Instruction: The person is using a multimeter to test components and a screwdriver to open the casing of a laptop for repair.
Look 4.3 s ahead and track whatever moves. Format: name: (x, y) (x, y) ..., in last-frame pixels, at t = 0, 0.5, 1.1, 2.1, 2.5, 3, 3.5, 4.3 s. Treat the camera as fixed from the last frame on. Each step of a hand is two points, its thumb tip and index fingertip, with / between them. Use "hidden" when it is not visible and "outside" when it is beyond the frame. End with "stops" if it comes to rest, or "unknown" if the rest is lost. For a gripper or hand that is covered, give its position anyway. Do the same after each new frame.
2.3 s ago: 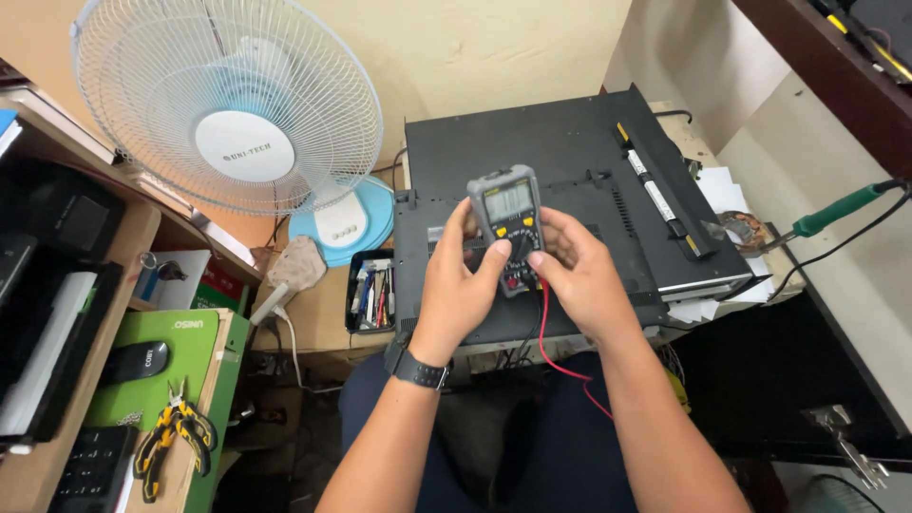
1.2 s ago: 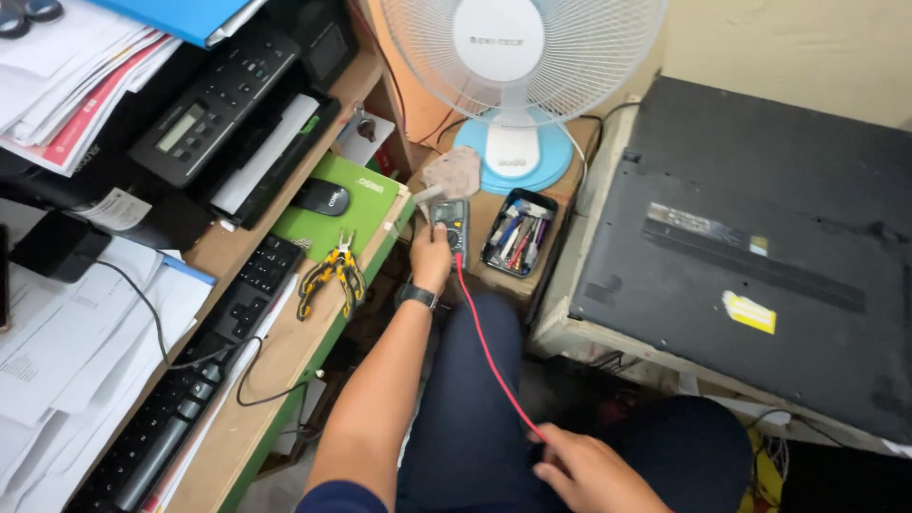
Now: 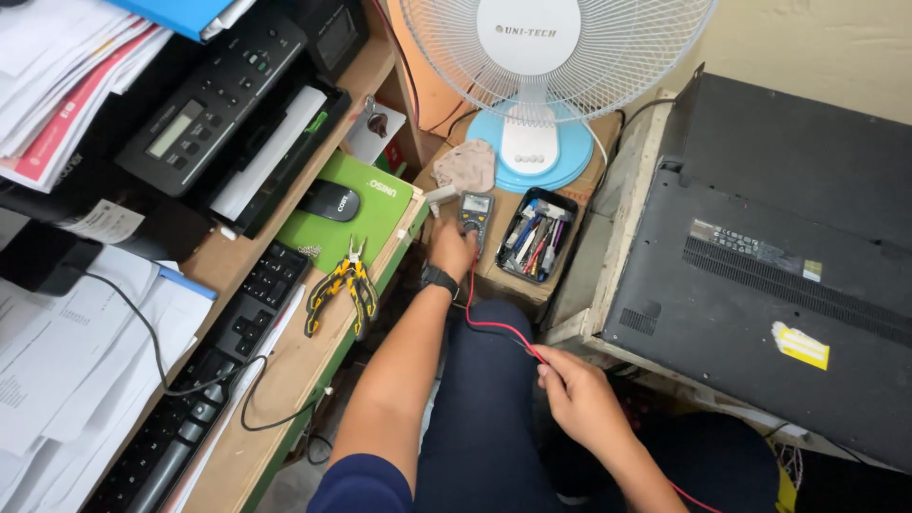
red test lead: (502, 328) (491, 329) (512, 352) (450, 369) (430, 367) stops
black laptop: (784, 306) (784, 306) (784, 306) (784, 306) (784, 306) (773, 309) (752, 301) (746, 298)
left hand: (474, 231)/(462, 230) (468, 228)/(467, 226) (516, 352)/(523, 357) (520, 392)/(528, 390) (541, 379)/(544, 353) (628, 311)/(628, 300) (625, 309)/(632, 293) (559, 325)/(560, 303)
right hand: (546, 370)/(530, 351) (536, 366)/(519, 350) (538, 363)/(536, 346) (555, 405)/(548, 398) (626, 447)/(612, 433) (811, 434)/(775, 427) (807, 399)/(758, 380) outside

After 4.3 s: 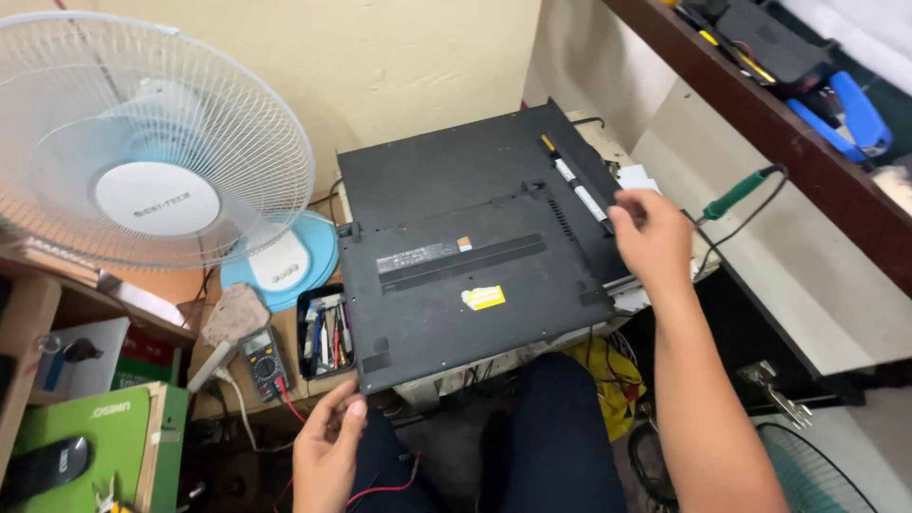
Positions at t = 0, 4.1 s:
long black laptop battery with white label: (584, 188) (582, 160)
right hand: (615, 209)/(615, 199) (613, 169)/(617, 170)

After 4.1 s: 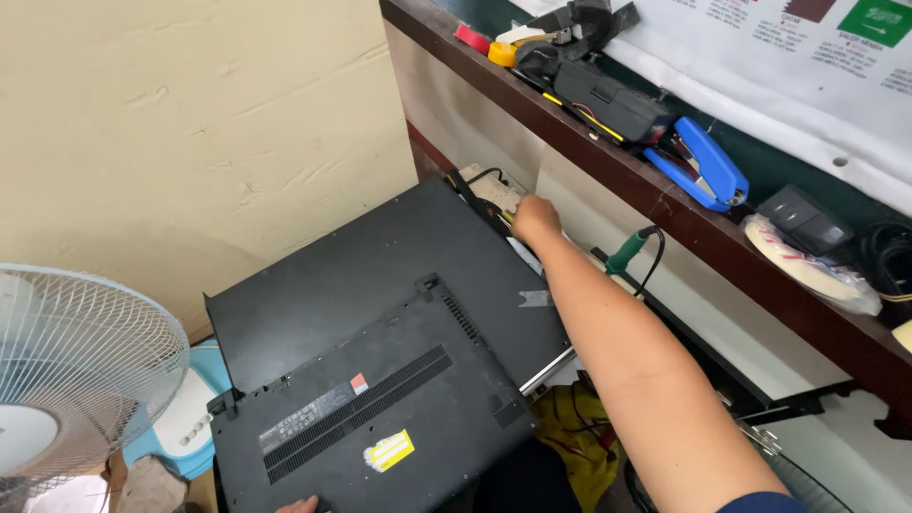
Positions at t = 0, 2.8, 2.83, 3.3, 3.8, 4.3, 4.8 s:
black precision screwdriver: hidden (458, 257) (448, 269) (322, 510) outside outside outside
right hand: (515, 220)/(521, 217) (456, 249)/(466, 252) (447, 264)/(456, 267) (319, 499)/(319, 509) (314, 504)/(305, 499) outside (317, 503)/(309, 510)

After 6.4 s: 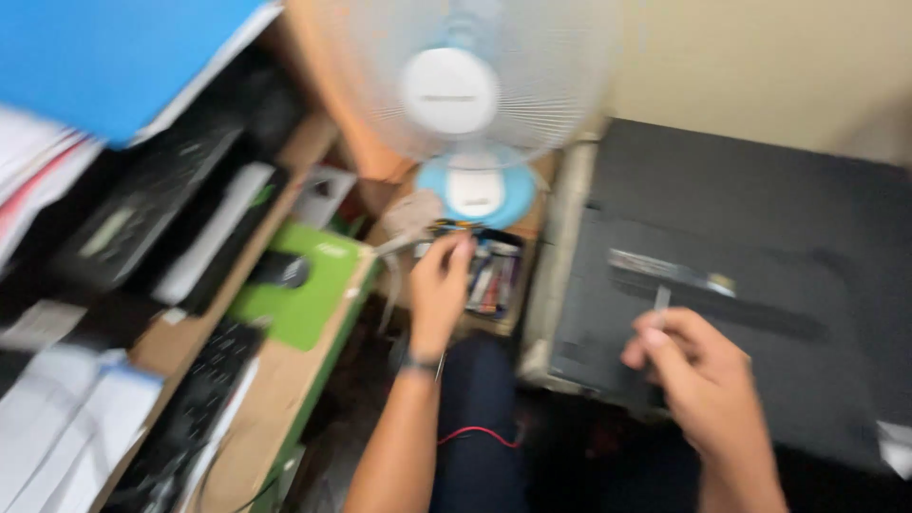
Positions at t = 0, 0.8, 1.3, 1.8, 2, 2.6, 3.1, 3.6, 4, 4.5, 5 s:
black laptop: (712, 328) (712, 328) (712, 328) (706, 330) (708, 330) (760, 306) (773, 298) (785, 301) stops
black precision screwdriver: (656, 335) (712, 401) (834, 376) (889, 393) (881, 383) outside outside (701, 342) (719, 309) (681, 310) (677, 311)
metal tweezers: hidden hidden hidden (540, 270) (550, 271) (616, 253) (648, 248) (620, 279) (637, 289) (626, 296) (617, 291)
left hand: (465, 247)/(473, 245) (706, 455)/(694, 398) (623, 446)/(633, 446) (540, 289)/(550, 279) (556, 289)/(570, 288) (617, 265)/(617, 246) (642, 264)/(636, 261) (655, 305)/(642, 281) (659, 334)/(625, 327) (643, 335)/(616, 333) (645, 343)/(611, 335)
right hand: (648, 333)/(637, 336) (743, 386)/(724, 397) (856, 368)/(832, 363) (852, 382)/(873, 380) (849, 376)/(865, 380) (892, 323)/(898, 350) outside (715, 360)/(692, 331) (710, 310)/(741, 255) (669, 309)/(686, 266) (667, 309)/(675, 280)

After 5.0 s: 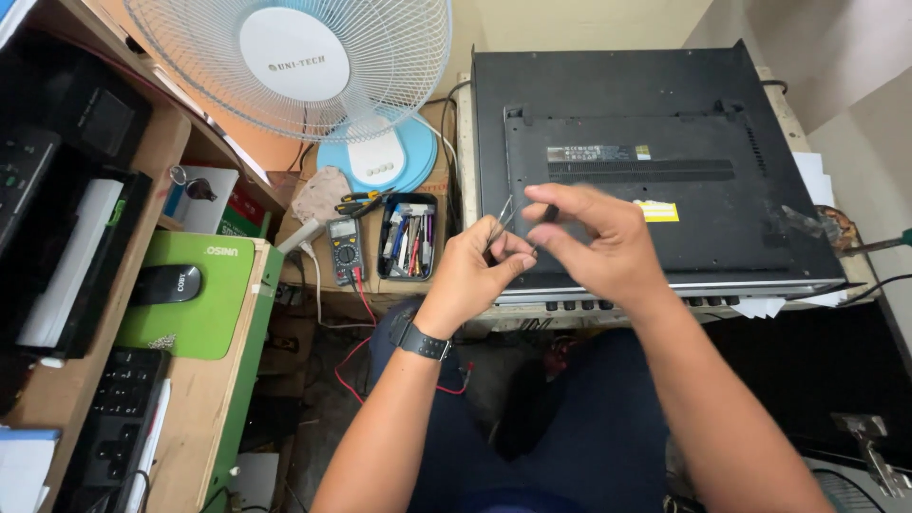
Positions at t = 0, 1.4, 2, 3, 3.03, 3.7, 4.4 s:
black precision screwdriver: (542, 221) (550, 227) (550, 228) (552, 231) (553, 231) (566, 219) (605, 212)
metal tweezers: (500, 218) (502, 270) (507, 268) (510, 268) (510, 268) (503, 267) hidden
left hand: (535, 261)/(503, 261) (495, 275)/(497, 269) (497, 274)/(499, 271) (499, 276)/(501, 271) (500, 276)/(502, 271) (492, 270)/(497, 265) (356, 222)/(357, 227)
right hand: (534, 222)/(532, 192) (553, 216)/(560, 171) (549, 215)/(560, 170) (557, 223)/(570, 181) (557, 223)/(569, 180) (577, 213)/(600, 165) (619, 201)/(653, 165)

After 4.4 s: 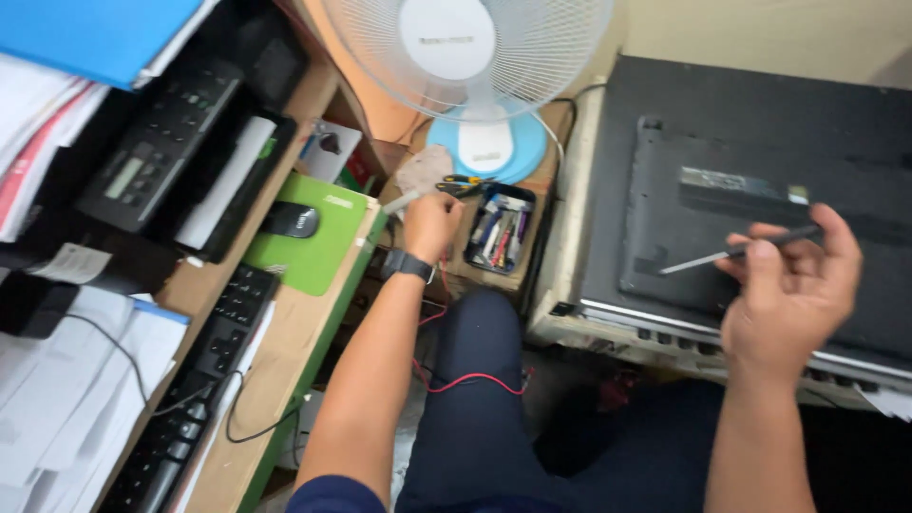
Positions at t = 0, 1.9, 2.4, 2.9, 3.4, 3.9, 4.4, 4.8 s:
black precision screwdriver: (741, 251) hidden hidden (719, 246) (873, 284) (811, 283) (785, 289) (792, 284)
metal tweezers: hidden (279, 280) (287, 277) (293, 270) (590, 302) (686, 301) (711, 299) (715, 303)
left hand: (459, 204)/(458, 209) (275, 289)/(278, 292) (282, 289)/(281, 292) (288, 279)/(286, 271) (582, 310)/(584, 303) (676, 307)/(675, 295) (700, 306)/(695, 297) (703, 305)/(697, 298)

